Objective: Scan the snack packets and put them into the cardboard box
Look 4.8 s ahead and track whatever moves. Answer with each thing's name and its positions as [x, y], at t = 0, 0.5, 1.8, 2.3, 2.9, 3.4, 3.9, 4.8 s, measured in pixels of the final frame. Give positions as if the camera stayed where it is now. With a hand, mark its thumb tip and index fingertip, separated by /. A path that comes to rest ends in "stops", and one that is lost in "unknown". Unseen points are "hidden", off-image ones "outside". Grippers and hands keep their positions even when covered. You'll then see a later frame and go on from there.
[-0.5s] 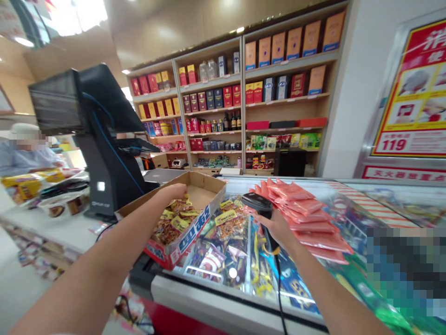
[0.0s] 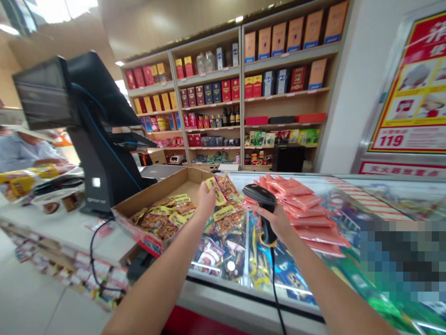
black handheld barcode scanner: [265, 207] [262, 210] [261, 210] [262, 208] [262, 208] [266, 206] [258, 213] [260, 210]
yellow-topped snack packet: [222, 190] [228, 204] [232, 206] [232, 206] [232, 206] hidden hidden hidden
yellow-topped snack packet: hidden hidden hidden hidden [175, 191] [233, 196] [226, 199] [242, 213]
left hand: [213, 185]/[213, 183] [218, 202]/[218, 201] [228, 202]/[227, 191] unknown
right hand: [253, 207]/[255, 212] [251, 211]/[254, 215] [250, 210]/[253, 218] [251, 209]/[254, 218] [251, 209]/[254, 218] [255, 207]/[256, 213] [248, 216]/[252, 220] [250, 212]/[252, 216]

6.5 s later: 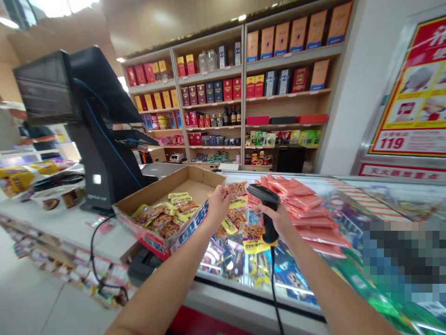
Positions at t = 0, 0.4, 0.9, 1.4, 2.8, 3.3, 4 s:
black handheld barcode scanner: [268, 205] [260, 212] [260, 214] [262, 211] [263, 207] [267, 206] [262, 214]
yellow-topped snack packet: [236, 194] [234, 202] [234, 204] [236, 205] [250, 221] stops
yellow-topped snack packet: hidden hidden hidden hidden [186, 177] [226, 185] [225, 197]
left hand: [229, 194]/[225, 195] [232, 203]/[227, 205] [231, 204]/[227, 205] [235, 206]/[231, 205] [185, 176]/[183, 174] [221, 187]/[222, 186] [223, 196]/[224, 198]
right hand: [257, 205]/[258, 213] [250, 215]/[254, 218] [248, 217]/[253, 222] [251, 213]/[253, 215] [252, 210]/[256, 219] [255, 208]/[259, 216] [251, 218]/[251, 216]

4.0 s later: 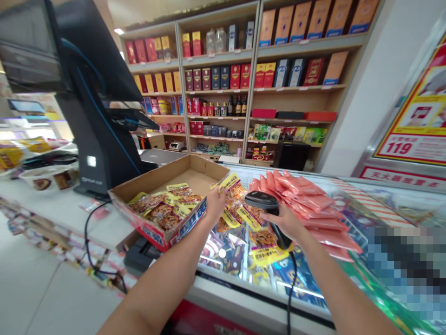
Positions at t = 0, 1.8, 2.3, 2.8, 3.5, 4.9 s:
black handheld barcode scanner: [269, 210] [292, 195] [288, 197] [277, 206] [274, 209] [285, 198]
yellow-topped snack packet: [232, 190] [249, 207] stops
yellow-topped snack packet: hidden [180, 186] [215, 166] [233, 191] [233, 191] [261, 221]
left hand: [227, 188]/[227, 190] [184, 190]/[177, 184] [214, 171]/[210, 167] [228, 190]/[227, 186] [228, 191]/[228, 187] [193, 200]/[188, 194]
right hand: [258, 214]/[257, 211] [281, 193]/[281, 196] [278, 195]/[275, 201] [266, 208]/[268, 208] [263, 215]/[265, 215] [274, 197]/[275, 205]

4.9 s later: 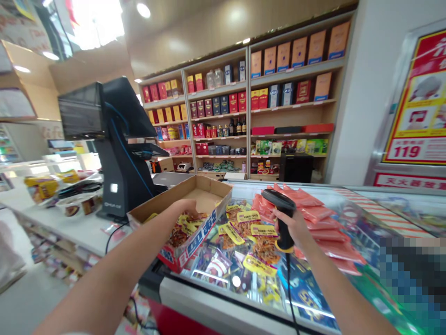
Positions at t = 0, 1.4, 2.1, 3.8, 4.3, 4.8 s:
black handheld barcode scanner: [282, 211] [272, 220] [272, 221] [277, 215] [277, 213] [267, 224]
yellow-topped snack packet: [193, 219] [242, 206] [242, 208] hidden hidden hidden
yellow-topped snack packet: hidden hidden hidden [220, 181] [240, 205] [237, 204]
left hand: [200, 218]/[195, 213] [236, 209]/[235, 211] [237, 209]/[234, 211] [224, 174]/[222, 175] [239, 206]/[237, 203] [241, 209]/[235, 210]
right hand: [270, 211]/[274, 219] [263, 222]/[263, 226] [262, 223]/[265, 230] [266, 213]/[270, 222] [267, 214]/[269, 222] [257, 229]/[260, 230]

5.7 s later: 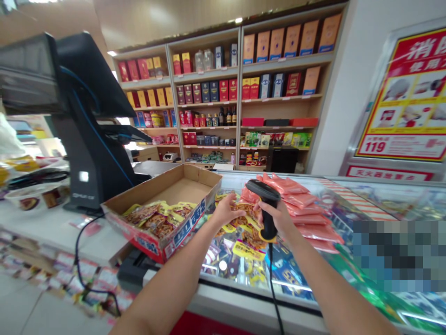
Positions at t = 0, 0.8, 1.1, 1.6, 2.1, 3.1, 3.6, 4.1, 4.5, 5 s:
black handheld barcode scanner: [266, 202] [266, 202] [266, 202] [265, 203] [261, 207] [263, 204] [268, 200] [268, 201] [266, 201] [258, 210]
yellow-topped snack packet: hidden [178, 204] [192, 176] [226, 196] [228, 197] [233, 206] hidden hidden hidden hidden
yellow-topped snack packet: hidden hidden hidden hidden hidden hidden hidden [192, 195] [221, 184] [222, 191]
left hand: [245, 213]/[238, 198] [177, 212]/[175, 204] [193, 173]/[188, 171] [225, 194]/[222, 195] [221, 197]/[222, 199] [228, 203]/[223, 189] [193, 201]/[188, 195] [195, 193]/[187, 190] [218, 184]/[213, 187] [219, 191]/[214, 195]
right hand: [257, 202]/[257, 209] [258, 201]/[257, 210] [257, 202]/[256, 209] [256, 203]/[256, 210] [252, 208]/[252, 215] [254, 204]/[254, 213] [258, 200]/[258, 208] [258, 200]/[258, 208] [256, 202]/[257, 209] [249, 214]/[252, 215]

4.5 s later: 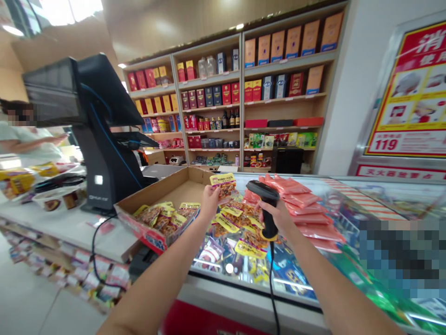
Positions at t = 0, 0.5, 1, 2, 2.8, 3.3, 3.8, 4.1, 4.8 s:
black handheld barcode scanner: [266, 201] [260, 210] [261, 209] [278, 195] [277, 195] [274, 196] [259, 210] [259, 210] [269, 199]
yellow-topped snack packet: [188, 211] [188, 211] [188, 211] [188, 211] [191, 208] [208, 172] [223, 192] [223, 192] [229, 196]
left hand: [220, 185]/[216, 188] [222, 192]/[218, 196] [222, 193]/[218, 196] [195, 201]/[190, 197] [200, 209]/[193, 206] [209, 172]/[210, 170] [223, 193]/[223, 194] [223, 193]/[223, 193] [230, 202]/[226, 191]
right hand: [257, 202]/[258, 209] [250, 214]/[254, 214] [250, 211]/[254, 215] [270, 193]/[271, 197] [268, 194]/[269, 200] [266, 195]/[266, 202] [250, 213]/[253, 215] [249, 215]/[253, 216] [260, 199]/[260, 207]

